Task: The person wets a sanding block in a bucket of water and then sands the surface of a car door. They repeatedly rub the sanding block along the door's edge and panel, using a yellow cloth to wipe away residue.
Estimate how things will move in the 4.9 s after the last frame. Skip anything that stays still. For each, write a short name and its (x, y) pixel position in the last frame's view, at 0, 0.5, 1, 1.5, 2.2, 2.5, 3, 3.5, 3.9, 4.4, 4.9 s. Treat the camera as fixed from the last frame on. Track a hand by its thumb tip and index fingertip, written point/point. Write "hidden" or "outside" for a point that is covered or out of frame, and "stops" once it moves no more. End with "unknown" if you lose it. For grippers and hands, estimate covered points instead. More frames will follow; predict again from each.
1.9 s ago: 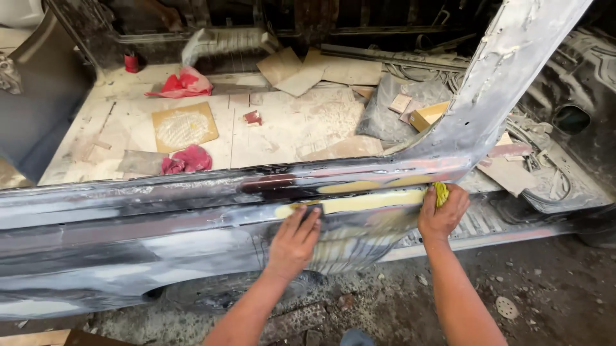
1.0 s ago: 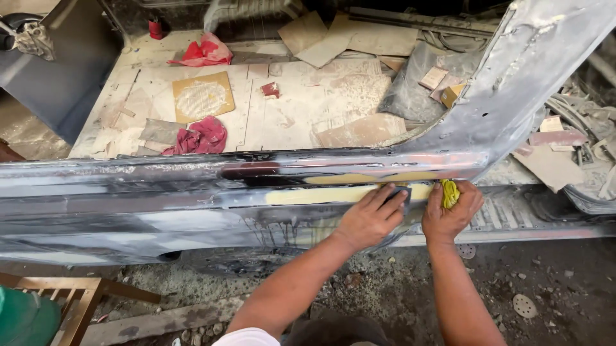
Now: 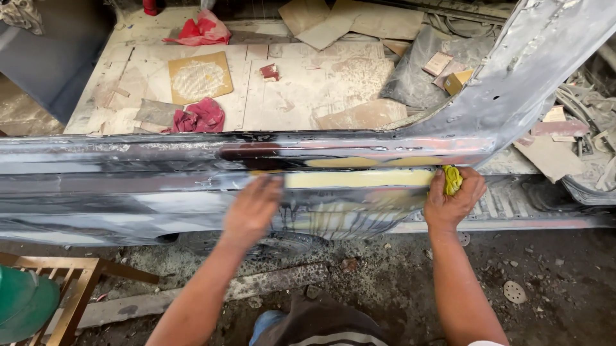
sanding block wrapped in dark sandpaper: (268, 183) (407, 181) (401, 182) (327, 182) (270, 186) (213, 187) (274, 182) (281, 182) (188, 188) (314, 180) (264, 183)
yellow cloth: (451, 180) (442, 178) (459, 183) (473, 182) (443, 180) (273, 178) (364, 180) (418, 179) (228, 185) (386, 180) (433, 180)
left hand: (271, 200)/(273, 193) (404, 202)/(408, 192) (398, 203)/(400, 194) (322, 202)/(324, 197) (270, 207)/(274, 201) (209, 201)/(207, 191) (282, 198)/(281, 195) (279, 201)/(279, 201) (188, 200)/(182, 193) (322, 197)/(321, 190) (268, 201)/(267, 200)
right hand: (440, 172)/(457, 171) (436, 170)/(448, 169) (465, 172)/(467, 168) (478, 170)/(491, 173) (431, 170)/(450, 167) (270, 183)/(269, 169) (355, 171)/(367, 169) (408, 168)/(422, 166) (237, 194)/(229, 186) (379, 175)/(390, 168) (423, 170)/(435, 169)

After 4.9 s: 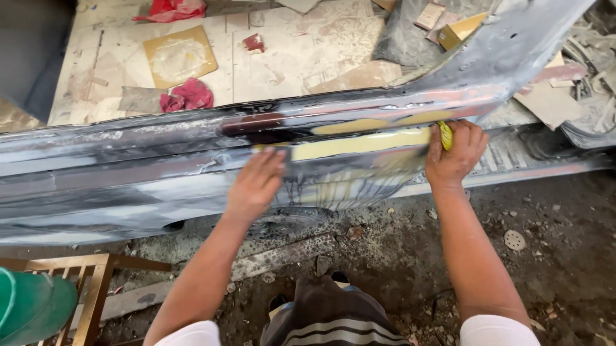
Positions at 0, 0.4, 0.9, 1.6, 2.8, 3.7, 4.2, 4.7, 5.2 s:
sanding block wrapped in dark sandpaper: (274, 155) (309, 153) (248, 159) (124, 182) (143, 180) (280, 162) (226, 168) (133, 177) (170, 173)
yellow cloth: (446, 136) (425, 140) (326, 157) (305, 159) (310, 161) stops
left hand: (281, 173)/(279, 172) (312, 174)/(313, 170) (249, 184)/(256, 174) (142, 194)/(142, 188) (164, 191)/(167, 186) (278, 184)/(280, 173) (238, 192)/(241, 176) (152, 193)/(147, 180) (185, 196)/(186, 186)
right hand: (435, 126)/(448, 124) (415, 131)/(428, 129) (320, 153)/(326, 146) (296, 152)/(304, 147) (301, 153)/(307, 149) stops

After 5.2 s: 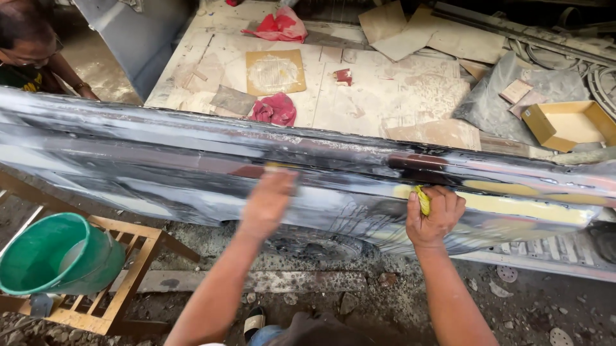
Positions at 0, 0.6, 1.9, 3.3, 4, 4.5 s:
sanding block wrapped in dark sandpaper: (281, 175) (292, 176) (388, 186) (323, 211) (325, 216) (340, 215)
yellow cloth: (423, 201) (424, 200) (506, 211) (361, 224) stops
left hand: (286, 198)/(292, 191) (294, 196)/(300, 183) (382, 208)/(393, 200) (313, 202)/(320, 204) (309, 202)/(318, 211) (327, 234)/(330, 222)
right hand: (412, 192)/(424, 189) (415, 190)/(426, 188) (497, 197)/(512, 203) (341, 223)/(346, 211) (341, 222)/(345, 215) (345, 217)/(346, 205)

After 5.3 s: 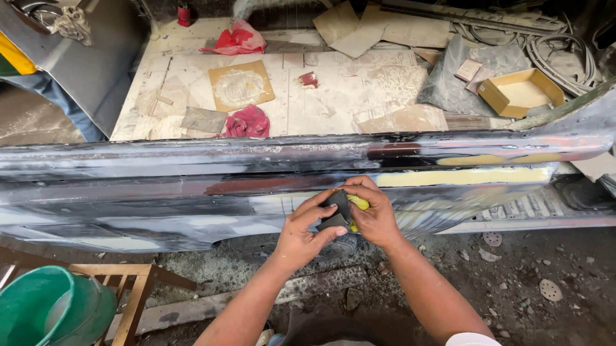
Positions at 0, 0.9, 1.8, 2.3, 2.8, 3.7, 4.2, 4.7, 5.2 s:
sanding block wrapped in dark sandpaper: (334, 210) (339, 156) (357, 153) (396, 156) (350, 155) (201, 157) (285, 161) (321, 165) (325, 165)
yellow cloth: (357, 206) (361, 195) (362, 193) (367, 200) (422, 179) (275, 152) (414, 189) (393, 194) (393, 194)
left hand: (343, 231)/(336, 209) (346, 182)/(344, 158) (344, 173)/(354, 154) (382, 173)/(394, 151) (341, 171)/(348, 155) (205, 166)/(196, 155) (282, 169)/(281, 159) (309, 179)/(322, 163) (327, 183)/(324, 164)
right hand: (345, 204)/(339, 190) (353, 191)/(354, 183) (354, 192)/(358, 181) (356, 195)/(359, 184) (412, 171)/(431, 168) (263, 147)/(281, 147) (398, 182)/(417, 183) (379, 190)/(391, 190) (380, 188)/(392, 188)

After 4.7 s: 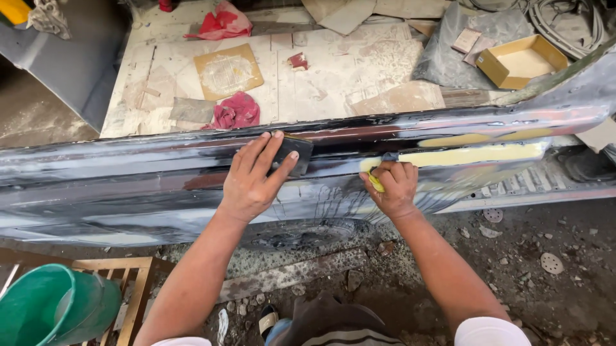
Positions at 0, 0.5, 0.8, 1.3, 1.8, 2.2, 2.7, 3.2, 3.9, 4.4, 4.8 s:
sanding block wrapped in dark sandpaper: (293, 155) (296, 154) (298, 154) (299, 152) (313, 164) (306, 178) (304, 190) (312, 177) (320, 140) (297, 148) (280, 152)
yellow cloth: (376, 181) (376, 181) (376, 181) (376, 181) (335, 197) (334, 205) (337, 211) (339, 202) (349, 182) (390, 156) (390, 159)
left hand: (281, 170)/(292, 153) (300, 174)/(295, 153) (300, 176)/(296, 156) (300, 170)/(298, 155) (314, 189)/(308, 174) (306, 209)/(299, 184) (301, 174)/(308, 158) (321, 219)/(307, 166) (312, 162)/(314, 136) (285, 165)/(292, 141) (270, 171)/(276, 148)
right hand: (362, 177)/(374, 177) (363, 175)/(375, 174) (363, 173)/(375, 174) (362, 174)/(374, 173) (335, 165)/(318, 169) (320, 186)/(313, 187) (318, 198)/(317, 199) (326, 175)/(327, 187) (346, 157)/(338, 155) (394, 137)/(394, 126) (395, 138)/(393, 131)

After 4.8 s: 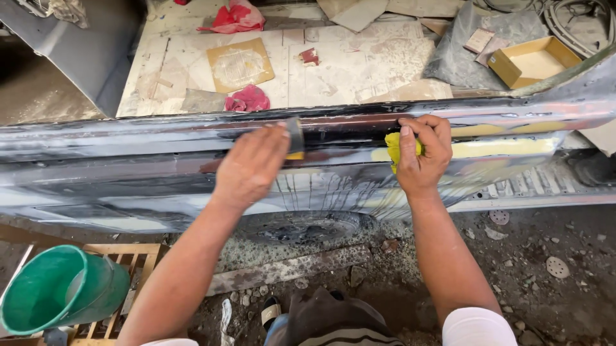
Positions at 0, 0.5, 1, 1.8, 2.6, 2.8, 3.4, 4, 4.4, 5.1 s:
sanding block wrapped in dark sandpaper: (290, 139) (314, 136) (307, 139) (403, 129) (338, 145) (346, 145) (301, 149) (319, 143) (325, 146) (310, 150)
yellow cloth: (399, 148) (406, 149) (409, 149) (425, 151) (428, 152) (427, 152) (427, 153) (428, 152) (426, 153) (449, 153)
left hand: (279, 158)/(286, 135) (298, 147)/(307, 125) (297, 155)/(302, 136) (379, 146)/(396, 127) (321, 155)/(334, 141) (329, 151)/(347, 139) (295, 158)/(300, 144) (311, 152)/(320, 137) (308, 156)/(323, 145) (311, 158)/(320, 150)
right hand: (405, 127)/(403, 120) (409, 132)/(412, 119) (410, 134)/(417, 119) (431, 136)/(433, 121) (434, 138)/(436, 122) (435, 137)/(437, 122) (438, 137)/(439, 123) (438, 138)/(442, 123) (436, 140)/(438, 125) (464, 136)/(470, 120)

